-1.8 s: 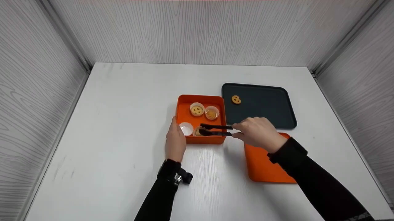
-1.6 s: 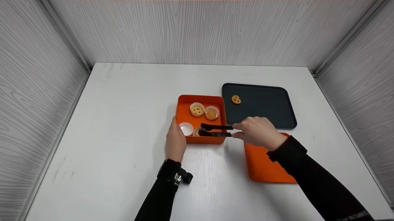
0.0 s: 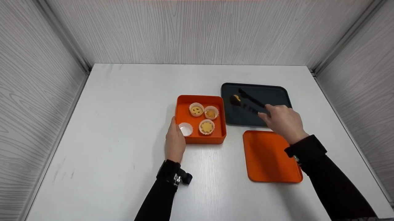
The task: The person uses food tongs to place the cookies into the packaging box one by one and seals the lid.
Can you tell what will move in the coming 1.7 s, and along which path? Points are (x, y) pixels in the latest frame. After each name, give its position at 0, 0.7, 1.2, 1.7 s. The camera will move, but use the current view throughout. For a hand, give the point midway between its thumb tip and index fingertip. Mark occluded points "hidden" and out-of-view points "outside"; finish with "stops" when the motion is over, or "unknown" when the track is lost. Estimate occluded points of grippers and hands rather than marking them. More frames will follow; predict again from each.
right hand: (260, 109) (262, 118) (257, 114) (255, 111)

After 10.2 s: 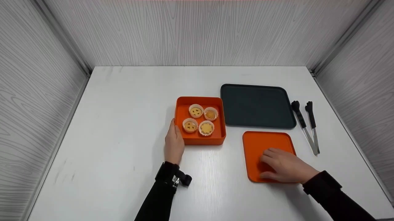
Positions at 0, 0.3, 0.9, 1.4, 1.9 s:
orange square lid: (272, 156) (271, 157) (272, 154) (254, 148) (245, 144)
right hand: (257, 167) (256, 174) (256, 173) (258, 151) (248, 136)

